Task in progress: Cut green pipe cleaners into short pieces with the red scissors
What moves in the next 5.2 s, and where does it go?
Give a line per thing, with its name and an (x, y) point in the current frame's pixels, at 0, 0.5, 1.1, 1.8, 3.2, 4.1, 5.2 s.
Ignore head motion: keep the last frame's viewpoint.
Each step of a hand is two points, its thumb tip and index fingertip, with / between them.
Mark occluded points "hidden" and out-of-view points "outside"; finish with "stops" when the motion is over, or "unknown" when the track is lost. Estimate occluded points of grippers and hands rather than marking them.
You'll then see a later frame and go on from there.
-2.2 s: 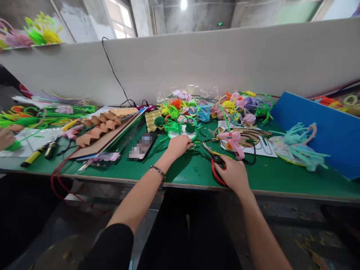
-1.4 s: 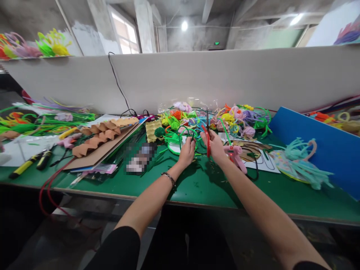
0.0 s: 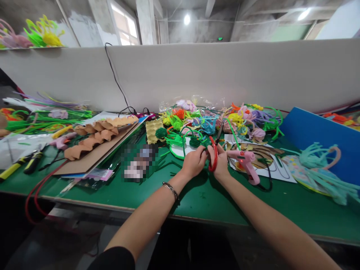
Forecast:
red and yellow scissors: (215, 148) (213, 153) (213, 150) (218, 153) (210, 157) (209, 157) (207, 159)
short dark green pipe cleaner: (206, 149) (205, 150) (200, 146) (197, 137) (209, 159) (200, 153) (201, 144)
left hand: (203, 152)/(206, 155) (202, 153)/(205, 153) (199, 148)/(204, 150) (198, 137)/(199, 149) (209, 147)/(202, 148) (203, 141)/(204, 146) (204, 143)/(199, 140)
right hand: (207, 145)/(209, 150) (204, 150)/(204, 154) (203, 149)/(203, 149) (212, 154)/(212, 156) (211, 160)/(212, 162) (210, 159)/(210, 161) (208, 161)/(207, 161)

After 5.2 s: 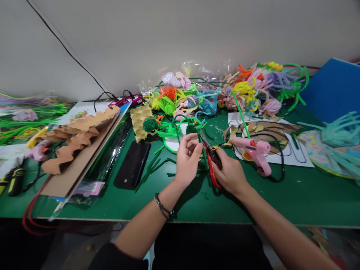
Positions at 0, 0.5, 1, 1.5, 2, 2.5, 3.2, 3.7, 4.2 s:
short dark green pipe cleaner: (200, 144) (202, 147) (203, 148) (205, 152) (206, 154) stops
left hand: (204, 143)/(198, 137) (206, 144)/(202, 142) (208, 144)/(202, 143) (211, 146)/(204, 147) (212, 148)/(204, 150) (213, 148)/(204, 148) (212, 147)/(204, 145) (207, 146)/(202, 144) (208, 146)/(203, 148)
right hand: (211, 160)/(209, 157) (212, 160)/(212, 159) (211, 159)/(212, 158) (209, 158)/(210, 156) (210, 159)/(211, 160) (211, 160)/(211, 158) (210, 159)/(210, 160) (204, 166)/(208, 160) (204, 167)/(209, 163)

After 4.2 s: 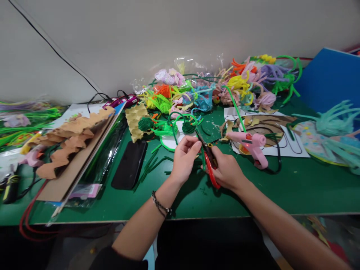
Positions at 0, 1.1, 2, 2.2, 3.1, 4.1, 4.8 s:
left hand: (203, 142)/(198, 143) (201, 142)/(196, 134) (201, 141)/(194, 134) (200, 142)/(195, 134) (203, 140)/(197, 140) (200, 140)/(194, 136) (201, 141)/(196, 136)

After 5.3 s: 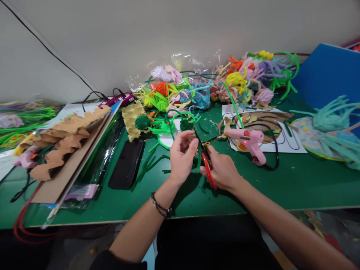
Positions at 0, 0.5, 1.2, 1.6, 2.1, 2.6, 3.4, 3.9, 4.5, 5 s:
red and yellow scissors: (204, 155) (205, 156) (205, 155) (205, 155) (206, 155) (207, 154) (228, 140) (233, 139) (242, 133) (225, 149)
short dark green pipe cleaner: (199, 153) (199, 153) (200, 153) (199, 153) (200, 152) (200, 155) (206, 163) (210, 151) (206, 136) (211, 128)
left hand: (200, 139)/(195, 134) (202, 139)/(195, 135) (203, 140)/(196, 135) (201, 139)/(195, 134) (202, 140)/(195, 135) (205, 141)/(200, 140) (216, 151)/(202, 152) (218, 153)/(214, 152) (207, 142)/(210, 143) (209, 139)/(215, 142)
right hand: (200, 165)/(202, 154) (197, 165)/(204, 155) (196, 164)/(203, 155) (196, 163)/(204, 156) (193, 164)/(204, 157) (202, 156)/(204, 157) (215, 144)/(214, 147) (211, 142)/(218, 150) (224, 136)/(227, 145) (215, 154)/(218, 149)

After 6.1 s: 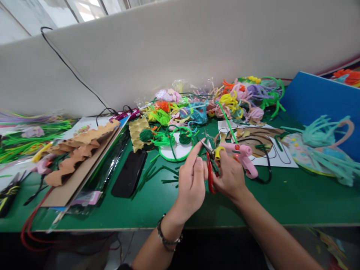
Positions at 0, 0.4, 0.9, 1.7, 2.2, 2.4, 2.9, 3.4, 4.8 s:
red and yellow scissors: (211, 159) (213, 158) (212, 158) (209, 158) (210, 163) (214, 162) (212, 169) (212, 170) (208, 171)
left hand: (200, 159)/(203, 140) (204, 162)/(206, 143) (207, 163)/(207, 143) (204, 162)/(203, 141) (200, 162)/(202, 145) (200, 159)/(206, 157) (199, 161)/(196, 143) (204, 163)/(202, 144) (200, 165)/(199, 145)
right hand: (208, 164)/(212, 163) (208, 163)/(211, 161) (209, 163)/(210, 160) (208, 162)/(210, 165) (205, 167)/(207, 163) (208, 166)/(208, 161) (207, 174)/(207, 171) (207, 174)/(208, 173) (205, 172)/(203, 169)

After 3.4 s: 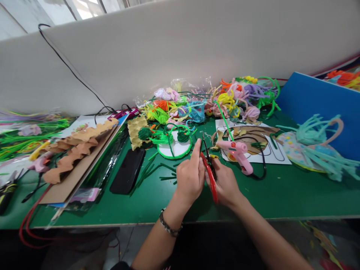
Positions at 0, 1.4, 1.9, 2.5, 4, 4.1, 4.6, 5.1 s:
right hand: (204, 169)/(205, 169) (202, 168)/(201, 166) (203, 167)/(201, 166) (202, 168)/(201, 166) (201, 167)/(201, 165) (202, 167)/(201, 166) (197, 174)/(200, 169) (199, 171)/(202, 171)

